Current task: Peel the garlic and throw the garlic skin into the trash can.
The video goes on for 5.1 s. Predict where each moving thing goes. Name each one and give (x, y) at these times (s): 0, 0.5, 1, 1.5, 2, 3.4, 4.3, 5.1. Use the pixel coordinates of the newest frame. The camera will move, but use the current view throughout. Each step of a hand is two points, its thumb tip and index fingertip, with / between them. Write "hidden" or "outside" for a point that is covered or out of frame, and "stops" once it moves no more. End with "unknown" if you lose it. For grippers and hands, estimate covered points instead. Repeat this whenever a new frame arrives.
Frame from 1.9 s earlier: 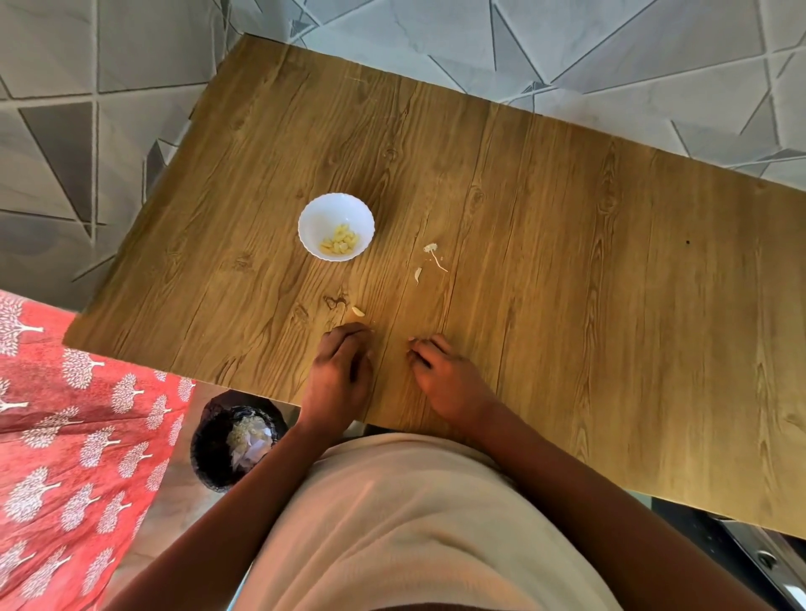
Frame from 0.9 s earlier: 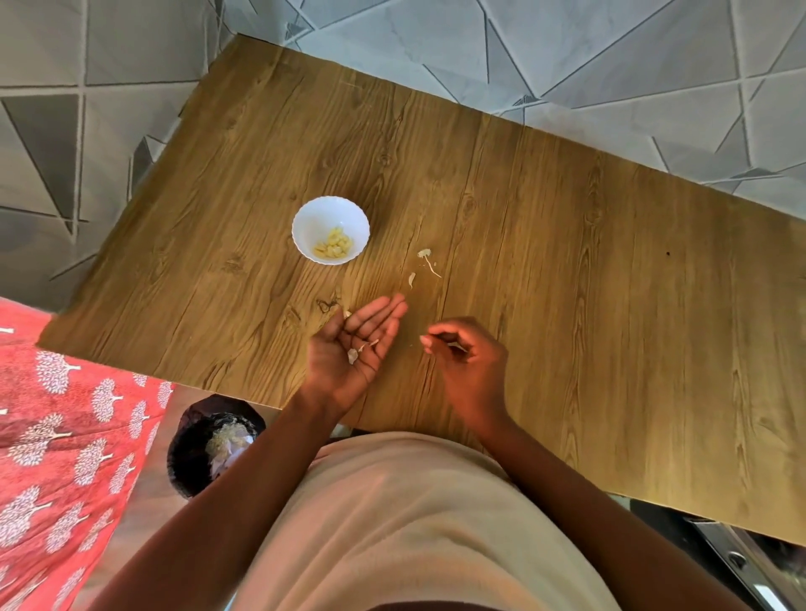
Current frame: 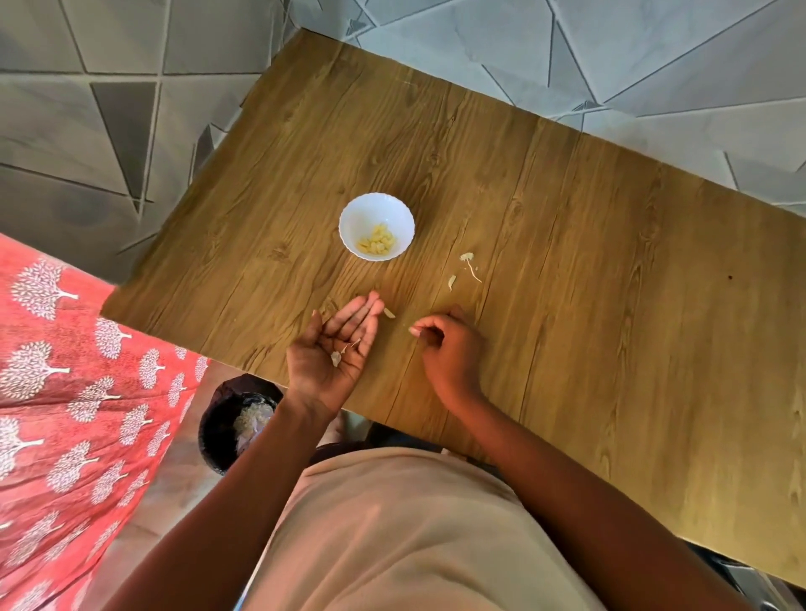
garlic skin scraps: (339, 357) (321, 360) (226, 435) hidden hidden hidden hidden hidden
left hand: (330, 310)/(374, 304) (315, 312)/(361, 309) (194, 397)/(228, 374) (195, 444)/(222, 420) (207, 441)/(231, 422) (251, 415)/(255, 411) (227, 430)/(247, 420) (193, 439)/(207, 432)
right hand: (431, 333)/(421, 330) (415, 334)/(406, 328) (258, 406)/(242, 412) (203, 449)/(200, 443) (239, 432)/(237, 427) (321, 411)/(320, 404) (256, 428)/(247, 426) (220, 431)/(223, 425)

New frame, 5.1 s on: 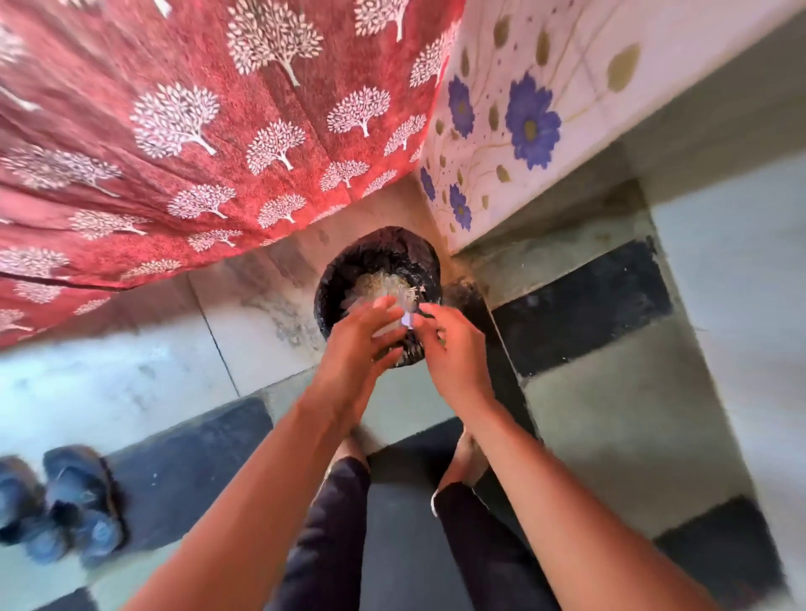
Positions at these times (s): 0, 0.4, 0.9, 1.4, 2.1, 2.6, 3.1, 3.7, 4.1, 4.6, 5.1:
left hand: (394, 303)/(402, 301) outside unknown

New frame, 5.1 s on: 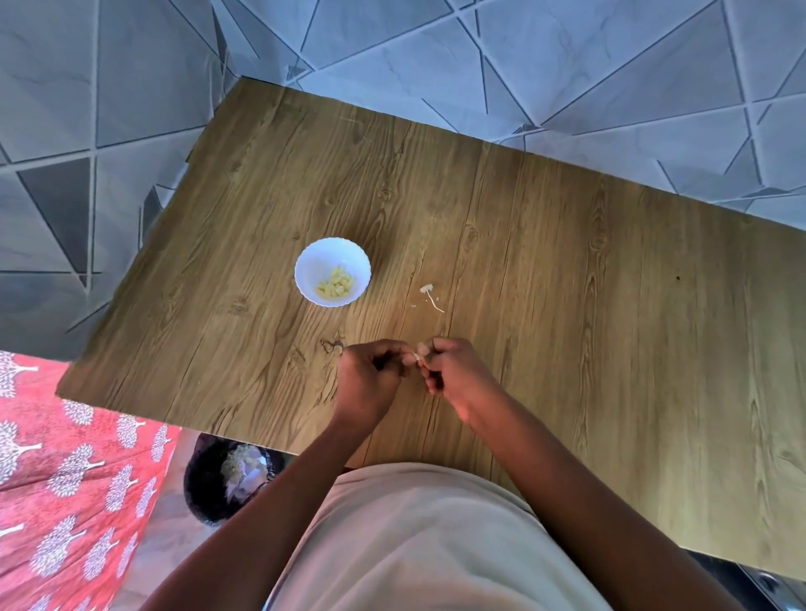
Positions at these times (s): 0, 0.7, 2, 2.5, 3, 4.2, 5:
small garlic clove: (419, 358) (430, 346) (408, 358) (401, 362) (407, 358) (406, 357) (419, 356)
left hand: (398, 359)/(410, 355) (395, 342)/(401, 342) (396, 362)/(408, 361) (388, 361)/(393, 361) (400, 360)/(405, 356) (401, 372)/(403, 363) (400, 360)/(414, 349)
right hand: (420, 353)/(413, 362) (428, 346)/(430, 360) (414, 359)/(409, 358) (406, 361)/(404, 356) (409, 361)/(409, 356) (414, 360)/(411, 360) (424, 354)/(414, 367)

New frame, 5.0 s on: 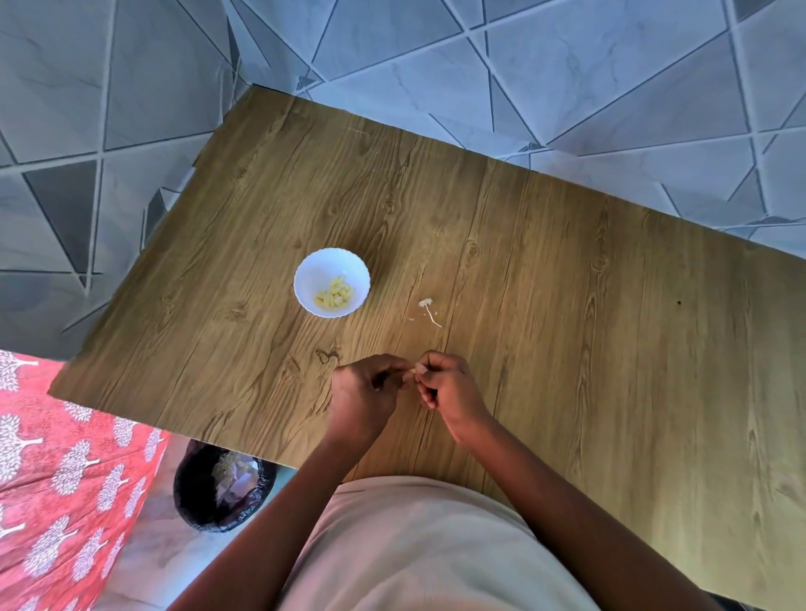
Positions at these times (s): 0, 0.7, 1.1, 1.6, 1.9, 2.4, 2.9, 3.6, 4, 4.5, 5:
small garlic clove: (414, 372) (413, 367) (417, 365) (384, 366) (384, 366) (362, 360) (335, 347) stops
garlic stem with bits of skin: (428, 310) (428, 310) (428, 310) (428, 310) (428, 310) (428, 310) (428, 310) (428, 310) (430, 311) (394, 395) hidden
left hand: (395, 375)/(409, 365) (391, 367)/(400, 366) (377, 388)/(390, 373) (344, 408)/(366, 376) (337, 402)/(338, 389) (336, 401)/(335, 389) (333, 407)/(335, 386) (357, 414)/(358, 384) (380, 411)/(359, 368) (383, 419)/(357, 371) (343, 406)/(341, 379)
right hand: (420, 369)/(409, 382) (416, 367)/(413, 369) (425, 366)/(418, 368) (385, 356)/(382, 355) (388, 348)/(374, 348) (367, 359)/(363, 353) (396, 347)/(384, 337) (398, 359)/(394, 337) (433, 302)/(439, 286) (432, 354)/(440, 331) (396, 431)/(385, 396)

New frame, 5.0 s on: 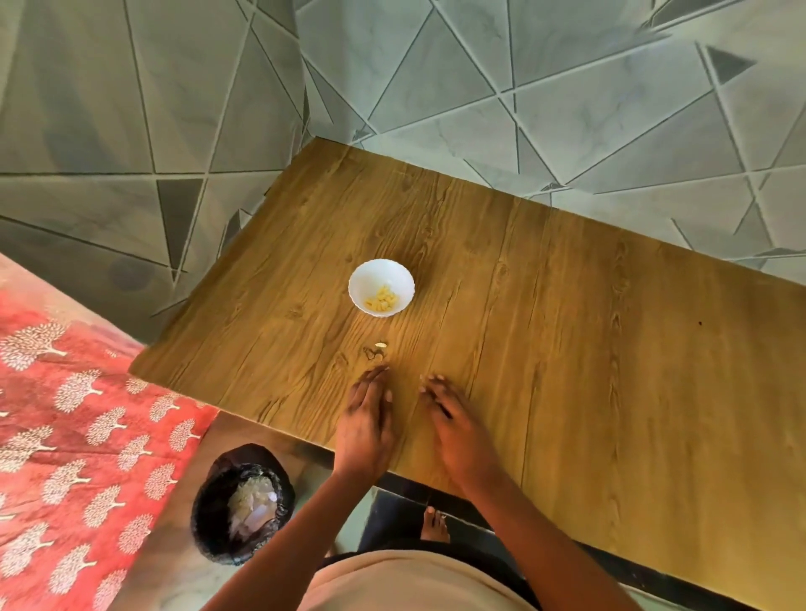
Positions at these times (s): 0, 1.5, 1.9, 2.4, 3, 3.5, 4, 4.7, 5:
garlic stem with bits of skin: hidden (422, 393) (370, 393) (368, 403) (370, 403) (368, 408) (373, 404) (234, 509) (171, 532)
left hand: (389, 393)/(386, 372) (406, 361)/(441, 360) (354, 359)/(397, 348) (344, 368)/(397, 360) (347, 367)/(398, 362) (343, 371)/(395, 366) (347, 370)/(399, 361) (202, 478)/(244, 447) (142, 516)/(177, 483)
right hand: (434, 428)/(424, 393) (434, 363)/(437, 356) (448, 434)/(450, 395) (454, 374)/(448, 360) (442, 382)/(437, 380) (424, 382)/(418, 377) (440, 359)/(435, 356) (233, 472)/(232, 483) (175, 499)/(158, 509)

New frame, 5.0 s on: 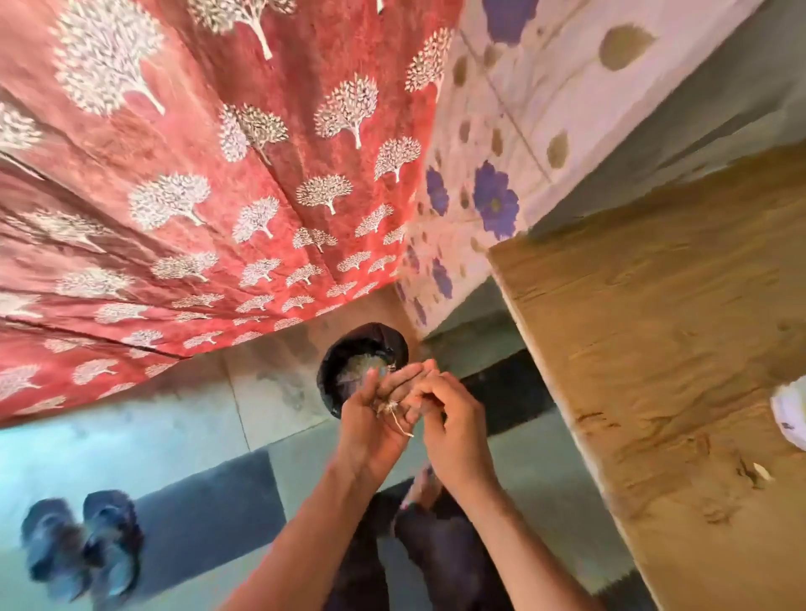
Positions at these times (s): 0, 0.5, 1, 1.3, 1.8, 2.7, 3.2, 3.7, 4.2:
garlic stem with bits of skin: (392, 412) (359, 376) hidden hidden hidden hidden hidden hidden hidden
left hand: (379, 373)/(425, 377) (344, 370)/(365, 368) (330, 362)/(355, 361) (325, 362)/(353, 362) (328, 361)/(358, 363) (346, 361)/(353, 357) (423, 385)/(438, 393) (679, 489)/(709, 485) (728, 466)/(762, 471)
right hand: (428, 400)/(417, 399) (368, 368)/(361, 367) (348, 368)/(347, 358) (343, 371)/(340, 360) (359, 361)/(361, 356) (373, 359)/(368, 358) (470, 391)/(466, 382) (754, 545)/(757, 528) outside

